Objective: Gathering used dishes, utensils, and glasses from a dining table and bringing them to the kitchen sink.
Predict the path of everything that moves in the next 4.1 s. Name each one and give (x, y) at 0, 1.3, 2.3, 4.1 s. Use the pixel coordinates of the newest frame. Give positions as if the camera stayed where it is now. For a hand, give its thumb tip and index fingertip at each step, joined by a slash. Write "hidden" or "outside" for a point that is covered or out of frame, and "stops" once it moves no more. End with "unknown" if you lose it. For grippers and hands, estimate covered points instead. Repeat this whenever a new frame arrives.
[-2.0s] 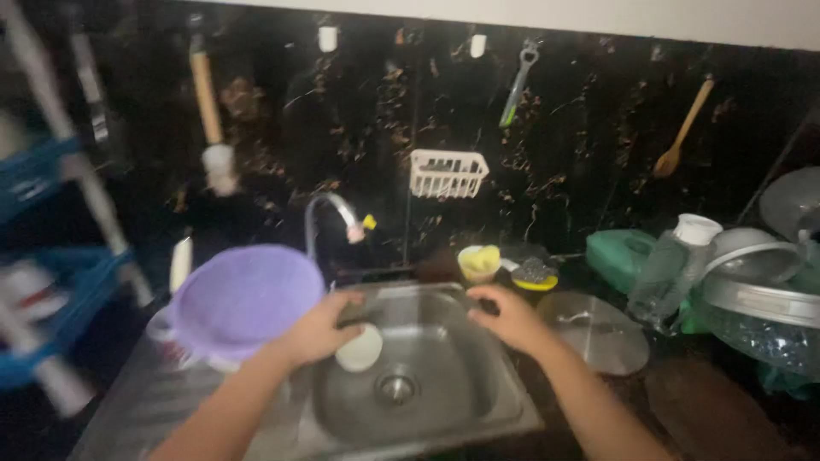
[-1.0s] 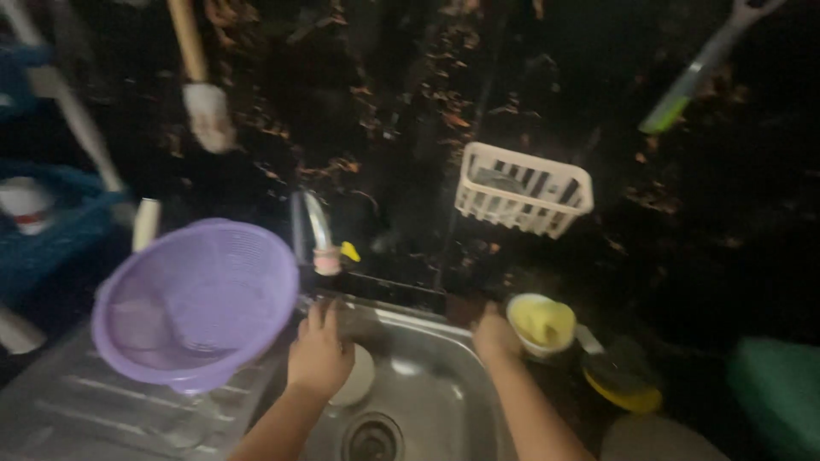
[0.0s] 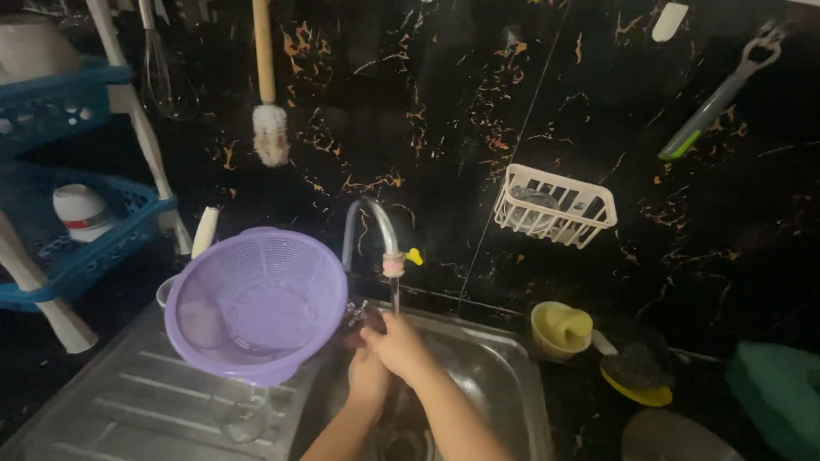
dark brown cloth: (368, 325) (389, 380) (428, 374) (348, 379)
left hand: (380, 339)/(389, 341) (382, 346)/(392, 355) (420, 358)/(421, 356) (356, 337)/(350, 335)
right hand: (361, 331)/(373, 317) (410, 364)/(395, 367) (461, 333)/(448, 350) (405, 372)/(408, 358)

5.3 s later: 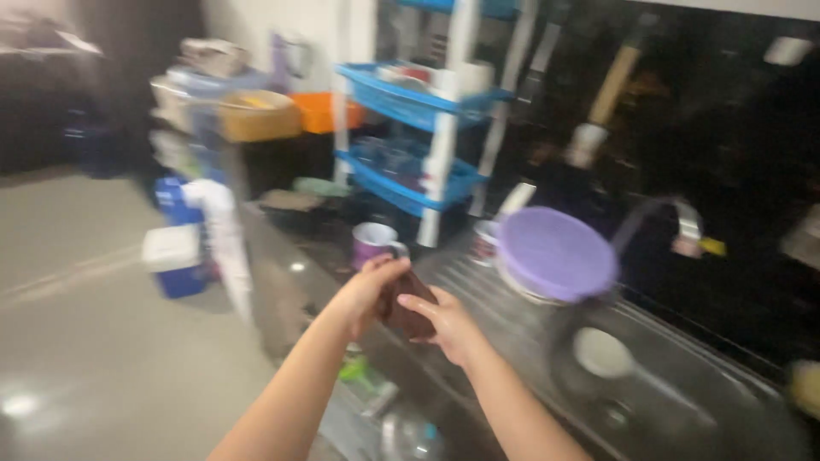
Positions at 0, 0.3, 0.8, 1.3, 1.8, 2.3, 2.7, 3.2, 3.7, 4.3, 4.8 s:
dark brown cloth: (409, 305) (221, 294) (13, 238) outside outside outside outside outside outside outside outside
left hand: (404, 260)/(396, 257) (205, 264)/(215, 258) outside outside outside outside outside outside outside outside outside
right hand: (400, 301)/(397, 294) (231, 276)/(219, 278) (26, 221)/(17, 219) outside outside outside outside outside outside outside outside

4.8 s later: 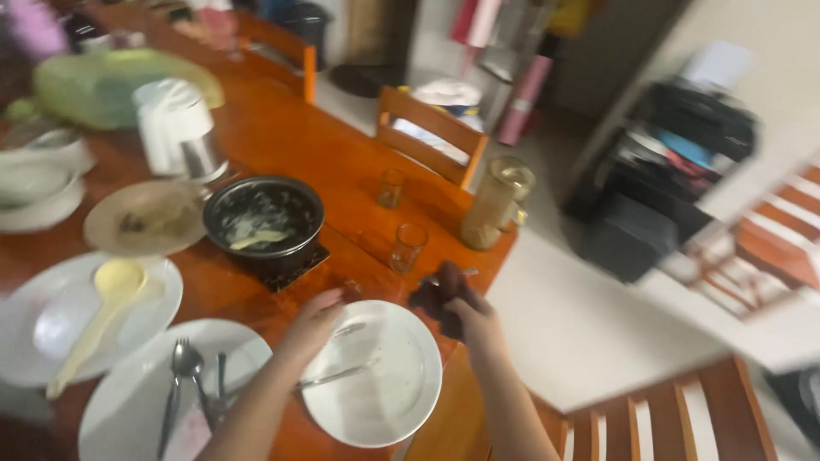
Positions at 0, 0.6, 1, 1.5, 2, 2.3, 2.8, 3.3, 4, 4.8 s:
metal tongs: (311, 362) (311, 362) (308, 365) (330, 361) (330, 386) (333, 378) (345, 381) (340, 365) stops
metal spoon: (466, 273) (466, 273) (466, 273) (428, 271) (445, 267) (379, 347) (369, 360) (352, 329) stops
round white plate: (372, 373) (372, 373) (372, 373) (372, 373) (372, 373) (372, 373) (372, 373) (366, 372) (353, 344) (353, 344)
left hand: (340, 309)/(341, 297) (303, 395)/(289, 355) (309, 381)/(300, 340) (339, 383)/(313, 360) (361, 389)/(321, 399) (367, 385)/(324, 393) (384, 381)/(333, 385) (321, 428)/(309, 442) (278, 403)/(257, 396) (173, 428)/(154, 420)
right hand: (449, 307)/(447, 296) (440, 308)/(450, 292) (462, 289)/(460, 283) (452, 274)/(449, 270) (453, 291)/(457, 287) (391, 362)/(392, 359) (377, 373)/(378, 376) (416, 369)/(413, 341) (397, 340)/(394, 311) (219, 404)/(193, 402)

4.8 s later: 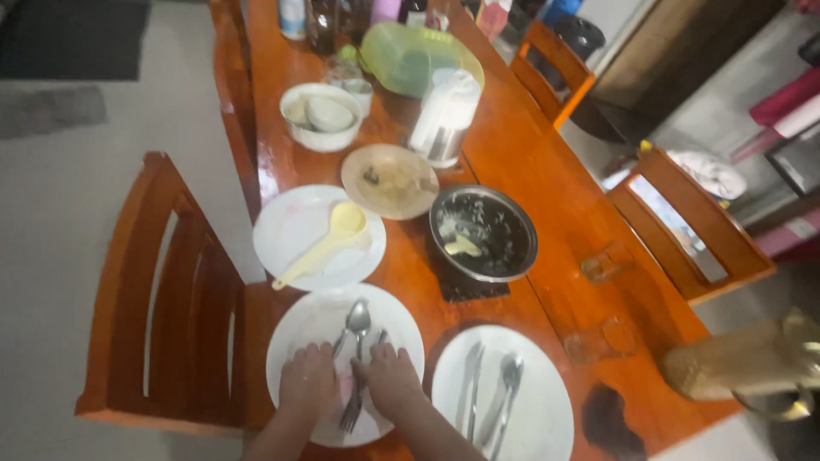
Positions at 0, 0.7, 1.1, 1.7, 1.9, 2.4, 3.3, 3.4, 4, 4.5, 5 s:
metal spoon: (359, 336) (394, 363) (388, 366) (501, 410) (499, 404) (489, 375) stops
metal fork: (340, 343) (330, 335) (324, 343) (464, 393) (481, 398) hidden hidden hidden hidden hidden hidden
metal fork: (357, 398) (357, 398) (357, 398) (357, 398) (357, 398) (357, 398) (376, 406) (405, 396) (501, 367) hidden hidden
left hand: (335, 376)/(325, 359) (309, 369)/(307, 361) (311, 383)/(318, 382) (453, 421)/(453, 425) (483, 435)/(476, 431) (500, 445)/(476, 398) (360, 410)/(360, 378) (383, 392)/(384, 363) (485, 429)/(482, 385) (455, 401)/(453, 366) (338, 288)/(339, 265)
right hand: (372, 380)/(354, 362) (379, 405)/(367, 393) (383, 405)/(367, 394) (510, 452)/(501, 433) (512, 451)/(506, 440) (492, 440)/(491, 416) (400, 409)/(390, 392) (430, 408)/(419, 393) (481, 422)/(491, 385) (472, 379)/(467, 372) (360, 280)/(359, 267)

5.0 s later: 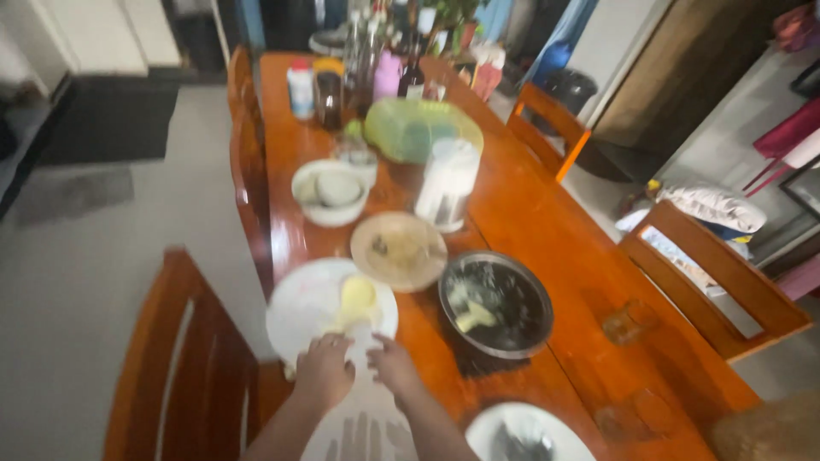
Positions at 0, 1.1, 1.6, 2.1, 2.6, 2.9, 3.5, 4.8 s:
pale yellow plastic ladle: (351, 310) (461, 395) outside outside outside stops
pale yellow rice paddle: (474, 318) (474, 318) (474, 318) (474, 318) (474, 318) (474, 318) (484, 313) (421, 455)
left hand: (349, 366)/(349, 341) (444, 458)/(447, 426) outside outside (467, 425)/(453, 386) (452, 366)/(446, 334) (456, 343)/(464, 328) outside
right hand: (371, 354)/(370, 339) (449, 410)/(461, 403) outside outside (504, 394)/(504, 388) (468, 331)/(477, 316) (494, 326)/(500, 325) outside

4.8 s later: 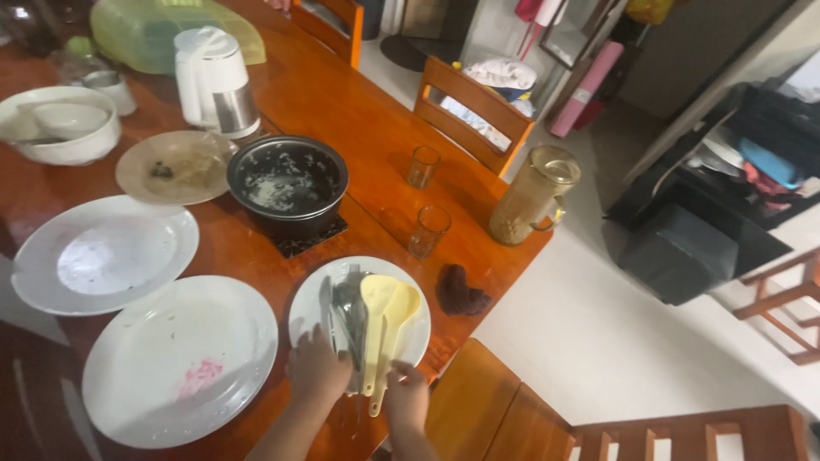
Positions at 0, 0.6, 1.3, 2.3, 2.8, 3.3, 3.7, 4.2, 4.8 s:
round white plate: (359, 323) (362, 326) (230, 347) (179, 365) (223, 345) (306, 314) (311, 308) stops
white plate with pink stain: (181, 361) (181, 361) (181, 361) (184, 374) (231, 353) (311, 322) hidden hidden hidden
white oval plate: (105, 254) (105, 254) (105, 254) (105, 254) (105, 254) (105, 254) (105, 254) (98, 259) (134, 294)
left hand: (344, 354)/(315, 326) (295, 338)/(297, 329) (142, 402)/(133, 385) (87, 416)/(82, 394) (137, 366)/(138, 349) (237, 324)/(235, 311) (225, 315)/(219, 309) (40, 282)/(15, 276) (58, 314)/(65, 313)
right hand: (394, 371)/(396, 362) (423, 332)/(421, 325) (317, 323)/(311, 316) (279, 348)/(290, 334) (310, 325)/(312, 320) (375, 300)/(375, 295) (381, 293)/(396, 281) (188, 285)/(201, 284) (219, 329)/(216, 327)

